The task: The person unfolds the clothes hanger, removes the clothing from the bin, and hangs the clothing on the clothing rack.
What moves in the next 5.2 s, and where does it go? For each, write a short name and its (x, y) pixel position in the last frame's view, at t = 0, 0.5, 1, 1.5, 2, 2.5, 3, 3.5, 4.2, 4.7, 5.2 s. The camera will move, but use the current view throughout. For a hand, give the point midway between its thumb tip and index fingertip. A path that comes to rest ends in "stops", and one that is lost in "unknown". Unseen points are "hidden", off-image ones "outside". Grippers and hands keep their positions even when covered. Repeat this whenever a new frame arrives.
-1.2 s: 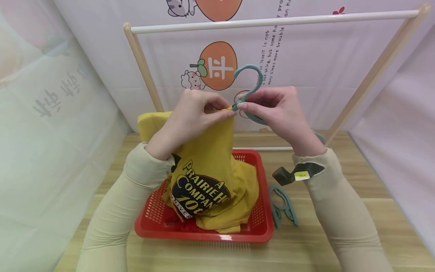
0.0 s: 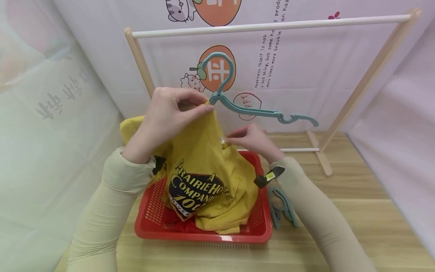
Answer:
yellow printed T-shirt: (198, 175) (199, 173) (208, 165) (215, 162) (215, 159) (214, 160) (213, 157) (212, 159) (215, 159) (214, 156) (214, 154)
teal folding hanger: (218, 96) (206, 94) (194, 103) (194, 106) (194, 104) (193, 104) (197, 107) (202, 101) (216, 103) (203, 93) (211, 85)
left hand: (215, 106) (204, 106) (193, 112) (193, 116) (193, 113) (193, 113) (196, 115) (201, 110) (213, 112) (201, 105) (191, 103)
right hand: (230, 140) (249, 142) (281, 128) (294, 120) (291, 111) (287, 107) (284, 98) (261, 100) (237, 103) (255, 111) (263, 106)

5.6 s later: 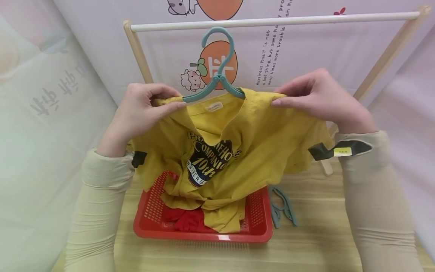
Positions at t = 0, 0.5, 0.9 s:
teal folding hanger: (219, 77) (216, 69) (203, 60)
left hand: (186, 102) (182, 97) (169, 89)
right hand: (278, 102) (289, 103) (311, 97)

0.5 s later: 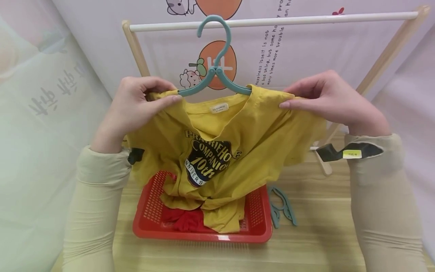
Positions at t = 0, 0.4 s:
teal folding hanger: (215, 70) (202, 61)
left hand: (181, 97) (168, 89)
right hand: (288, 103) (310, 96)

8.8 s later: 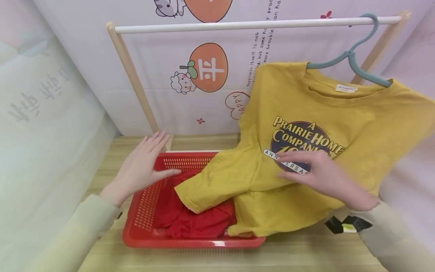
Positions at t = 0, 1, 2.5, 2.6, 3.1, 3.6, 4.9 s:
yellow printed T-shirt: (307, 146) (306, 147) (339, 138) (337, 138) stops
left hand: (179, 153) (154, 217) stops
right hand: (283, 169) (267, 204) (349, 166) (348, 175) (295, 173) (285, 173) (293, 126)

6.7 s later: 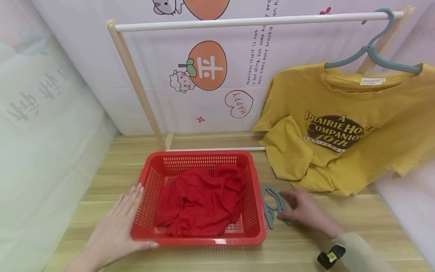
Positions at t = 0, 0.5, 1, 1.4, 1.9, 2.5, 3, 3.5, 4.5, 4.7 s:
teal folding hanger: (275, 207) (274, 206) (276, 202) (275, 193) (281, 174) (286, 142) (256, 146) (235, 154) (216, 160) (214, 160)
right hand: (282, 204) (284, 204) (287, 199) (289, 191) (295, 172) (300, 142) (269, 144) (248, 151) (234, 158) (233, 157)

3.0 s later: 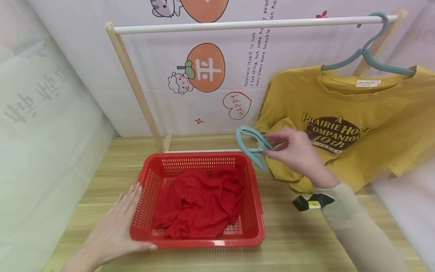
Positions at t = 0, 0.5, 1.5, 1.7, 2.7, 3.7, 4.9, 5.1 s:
teal folding hanger: (255, 147) (234, 154) (218, 161) (217, 161) (214, 153) (212, 135) (214, 138) (214, 138)
left hand: (153, 216) (160, 197) (212, 164) (211, 163) (203, 152) (199, 143) stops
right hand: (267, 145) (247, 152) (232, 159) (232, 158) (248, 142) (254, 138) (244, 148) (244, 148)

